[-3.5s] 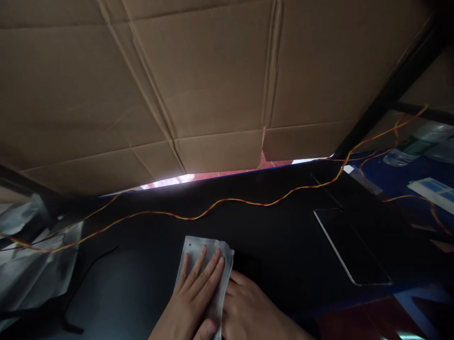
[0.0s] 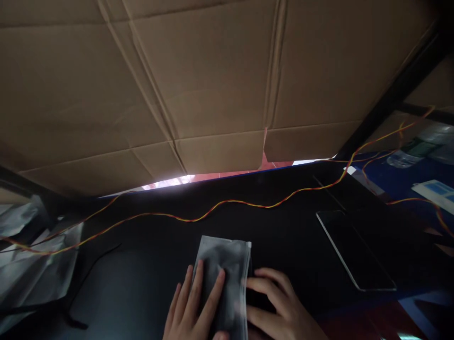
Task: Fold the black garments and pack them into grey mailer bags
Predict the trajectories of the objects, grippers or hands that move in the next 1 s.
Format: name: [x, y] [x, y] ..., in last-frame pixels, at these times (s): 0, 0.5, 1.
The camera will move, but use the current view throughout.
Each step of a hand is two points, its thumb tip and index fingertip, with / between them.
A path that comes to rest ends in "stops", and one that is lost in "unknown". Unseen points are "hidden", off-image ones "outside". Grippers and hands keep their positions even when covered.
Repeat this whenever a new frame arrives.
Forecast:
left hand: [228, 335]/[221, 279] [229, 294]/[232, 260] [237, 270]/[241, 242]
right hand: [238, 325]/[228, 310] [266, 280]/[251, 270] [245, 237]/[246, 251]

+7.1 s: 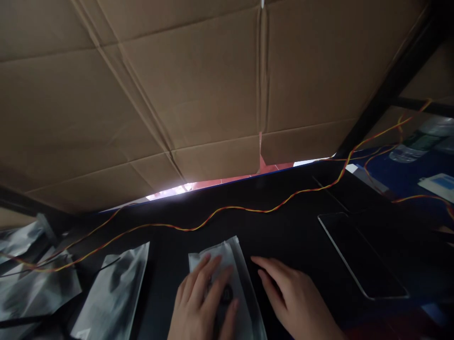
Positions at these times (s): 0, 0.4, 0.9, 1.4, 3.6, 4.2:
translucent grey mailer bag with logo: hidden [231, 291] [228, 289] [227, 286] [228, 291] [223, 298]
right hand: [264, 271]/[250, 260] [252, 250]/[241, 238] [260, 270]/[252, 263] unknown

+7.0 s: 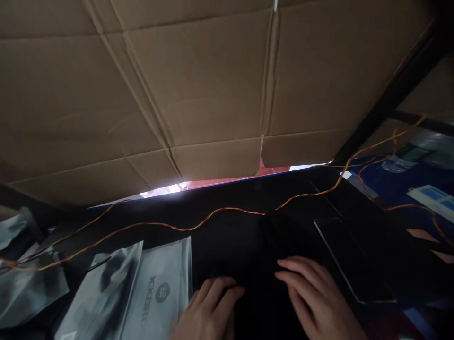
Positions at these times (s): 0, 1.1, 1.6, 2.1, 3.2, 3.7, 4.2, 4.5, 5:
black garment: [248, 279] [244, 273] [245, 269] [245, 266] [259, 290] [251, 286] [252, 287] [256, 284] [271, 276]
left hand: [218, 310]/[243, 290] [236, 308]/[240, 269] [228, 294]/[241, 263] unknown
right hand: [296, 285]/[276, 275] [255, 284]/[252, 248] [256, 278]/[249, 245] [261, 261]/[251, 239] [311, 273]/[294, 254] [297, 306]/[291, 306] [277, 285]/[274, 267] [277, 277]/[273, 263] [301, 243]/[312, 233]

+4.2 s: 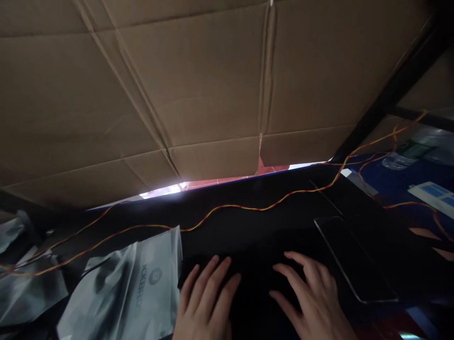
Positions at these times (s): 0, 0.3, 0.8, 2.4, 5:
translucent grey mailer bag with logo: [152, 281] [152, 281] [152, 281] [152, 281] [199, 285]
black garment: [252, 288] [255, 285] [270, 277] [244, 275] [253, 267]
left hand: [212, 304]/[236, 275] [227, 293]/[240, 264] [258, 309]/[272, 290] [203, 292]/[212, 271] [179, 294]/[181, 312]
right hand: [277, 285]/[274, 267] [276, 277]/[273, 263] [300, 243]/[311, 233] [273, 264]/[281, 246] [230, 308]/[223, 305]

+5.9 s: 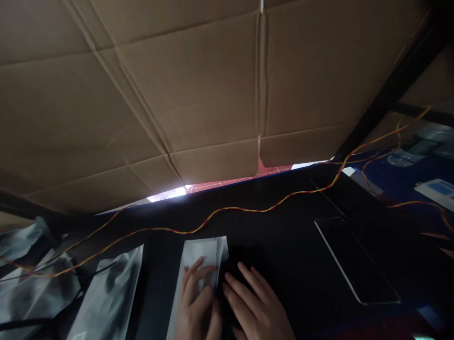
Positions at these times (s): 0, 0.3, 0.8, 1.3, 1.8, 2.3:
translucent grey mailer bag with logo: [199, 288] [201, 290] [202, 292] [204, 294] [209, 294] [214, 296]
black garment: [247, 286] [239, 288] [238, 289] [237, 290] [240, 292] [243, 296]
left hand: [211, 300]/[215, 301] [213, 305]/[218, 308] [215, 323]/[220, 312] [237, 333]/[228, 275] [222, 315]/[218, 275] [235, 326]/[218, 280]
right hand: [234, 305]/[225, 286] [209, 326]/[211, 319] [212, 339]/[203, 324] [202, 308]/[196, 276] [242, 276]/[247, 260] [241, 298]/[233, 274]

